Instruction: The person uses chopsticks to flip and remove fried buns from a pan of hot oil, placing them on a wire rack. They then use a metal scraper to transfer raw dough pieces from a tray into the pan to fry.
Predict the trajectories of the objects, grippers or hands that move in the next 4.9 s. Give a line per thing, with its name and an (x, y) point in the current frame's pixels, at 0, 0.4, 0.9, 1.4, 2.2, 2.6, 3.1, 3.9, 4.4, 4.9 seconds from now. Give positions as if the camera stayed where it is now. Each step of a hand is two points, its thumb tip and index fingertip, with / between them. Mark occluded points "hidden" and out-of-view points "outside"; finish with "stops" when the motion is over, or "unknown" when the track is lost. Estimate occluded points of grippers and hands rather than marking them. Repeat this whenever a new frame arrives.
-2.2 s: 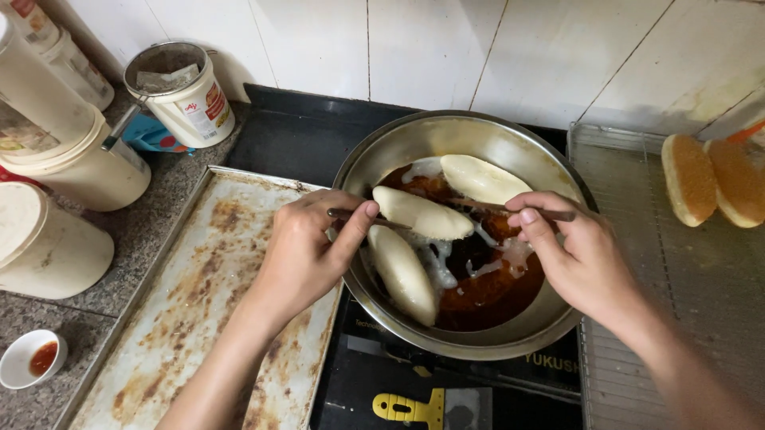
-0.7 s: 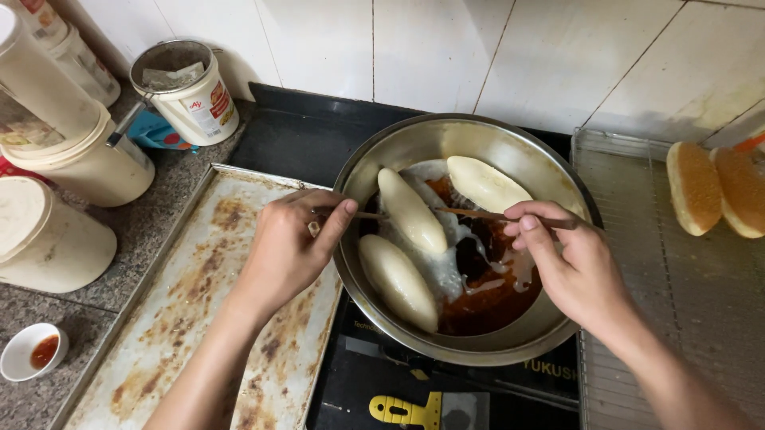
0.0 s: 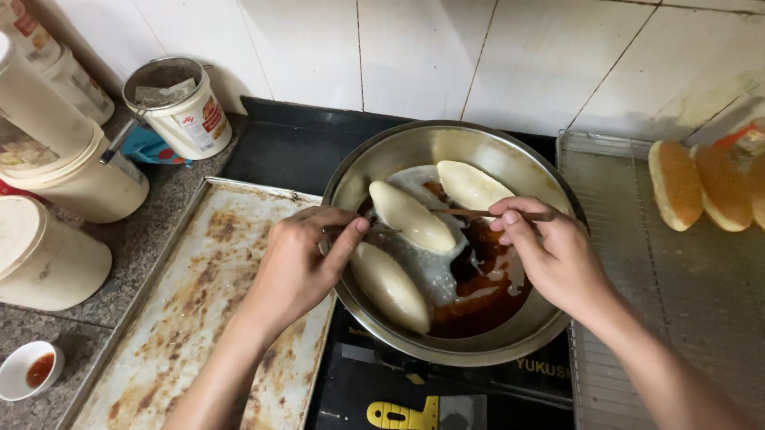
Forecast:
brown wooden chopstick: (363, 231) (361, 230) (345, 226) (368, 212) (359, 209) (363, 203) (364, 207) (432, 182) (436, 196) (444, 191)
brown wooden chopstick: (490, 214) (490, 206) (520, 211) (572, 216) (556, 221) (568, 218) (549, 224) (556, 202) (555, 199) (525, 228)
pale oval dough bun: (412, 217) (418, 220) (420, 230) (421, 249) (405, 240) (406, 230) (402, 226) (445, 188) stops
left hand: (365, 226)/(366, 223) (355, 228)/(360, 228) (337, 223)/(341, 226) (366, 223)/(366, 218) (357, 219)/(358, 214) (360, 214)/(362, 210) (359, 218)/(363, 210) (437, 192)/(436, 185) (438, 209)/(443, 204) (442, 201)/(449, 198)
right hand: (510, 216)/(491, 214) (508, 207)/(492, 203) (547, 215)/(526, 209) (602, 217)/(575, 230) (576, 224)/(558, 220) (590, 224)/(570, 219) (570, 231)/(553, 223) (576, 211)/(559, 205) (570, 208)/(558, 199) (535, 239)/(520, 228)

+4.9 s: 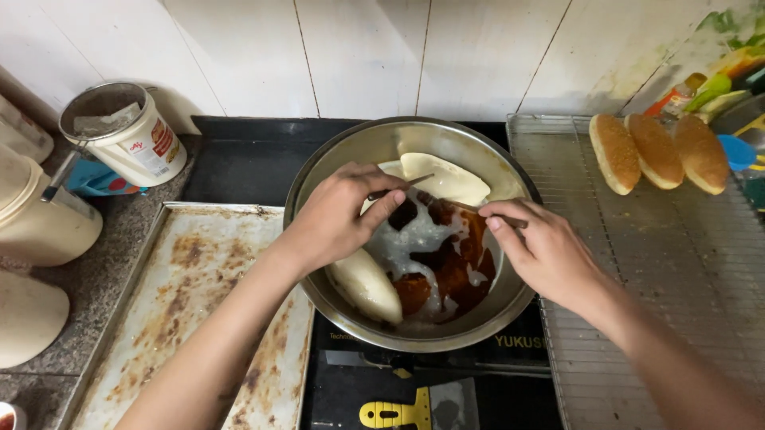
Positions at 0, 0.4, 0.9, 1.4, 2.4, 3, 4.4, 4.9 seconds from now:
brown wooden chopstick: (402, 185) (408, 194) (418, 195) (414, 193) (401, 182) (401, 173) (275, 202) (386, 123)
brown wooden chopstick: (484, 211) (494, 203) (497, 203) (495, 207) (499, 199) (509, 201) (419, 197) (422, 187)
pale oval dough bun: (385, 173) (385, 173) (385, 173) (385, 173) (385, 173) (385, 173) (340, 196) (362, 188)
left hand: (401, 195)/(408, 192) (405, 210)/(410, 203) (419, 210)/(423, 204) (416, 207)/(420, 202) (400, 191)/(408, 187) (400, 178)/(400, 176) (296, 202)/(298, 198) (409, 131)/(372, 147)
right hand: (495, 220)/(480, 211) (509, 210)/(493, 201) (509, 208)/(496, 199) (511, 215)/(495, 209) (515, 210)/(499, 197) (525, 215)/(514, 204) (434, 194)/(421, 193) (438, 179)/(425, 184)

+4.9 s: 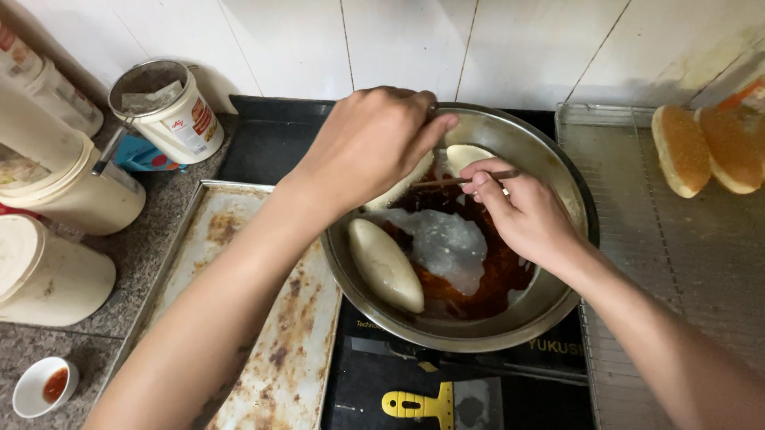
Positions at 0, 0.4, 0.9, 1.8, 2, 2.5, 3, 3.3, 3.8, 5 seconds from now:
brown wooden chopstick: (429, 112) (449, 120) (459, 131) (386, 157) (381, 163) (366, 179) (345, 185) (338, 184) (363, 187) (330, 185)
brown wooden chopstick: (461, 180) (464, 178) (466, 179) (465, 180) (462, 180) (480, 160) (472, 157) (470, 158) (475, 165) (484, 185)
left hand: (454, 122)/(412, 137) (465, 132)/(422, 147) (470, 144)/(438, 157) (411, 160)/(397, 164) (407, 164)/(393, 169) (376, 185)/(358, 199) (346, 183)/(339, 193) (338, 184)/(335, 191) (364, 196)/(359, 199) (330, 186)/(333, 187)
right hand: (479, 174)/(464, 178) (479, 174)/(462, 177) (481, 176)/(466, 177) (480, 173)/(466, 176) (479, 171)/(465, 174) (496, 154)/(477, 157) (493, 153)/(475, 153) (495, 156)/(476, 156) (501, 164)/(482, 160) (509, 184)/(490, 183)

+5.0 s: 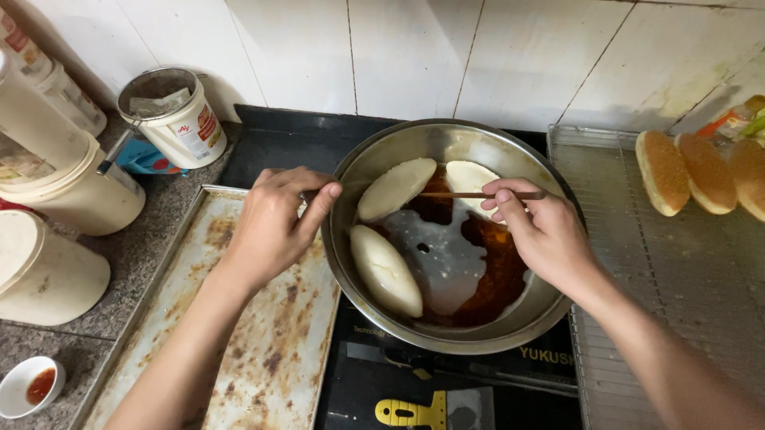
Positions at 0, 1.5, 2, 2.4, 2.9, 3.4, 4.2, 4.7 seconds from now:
brown wooden chopstick: (337, 188) (325, 247) (323, 219) (359, 218) (350, 209) (351, 166) (370, 198) (407, 226)
brown wooden chopstick: (480, 195) (487, 246) (508, 217) (487, 204) (503, 200) (618, 178) (595, 192) (690, 241)
left hand: (337, 188)/(339, 190) (325, 224)/(305, 251) (324, 202)/(321, 218) (356, 217)/(358, 218) (341, 209)/(349, 208) (336, 194)/(347, 174) (348, 223)/(367, 208) (393, 293)/(396, 250)
right hand: (504, 193)/(486, 193) (512, 241)/(489, 240) (531, 218)/(510, 213) (509, 205)/(491, 203) (530, 203)/(508, 197) (663, 188)/(629, 177) (621, 200)/(587, 194) (727, 283)/(692, 248)

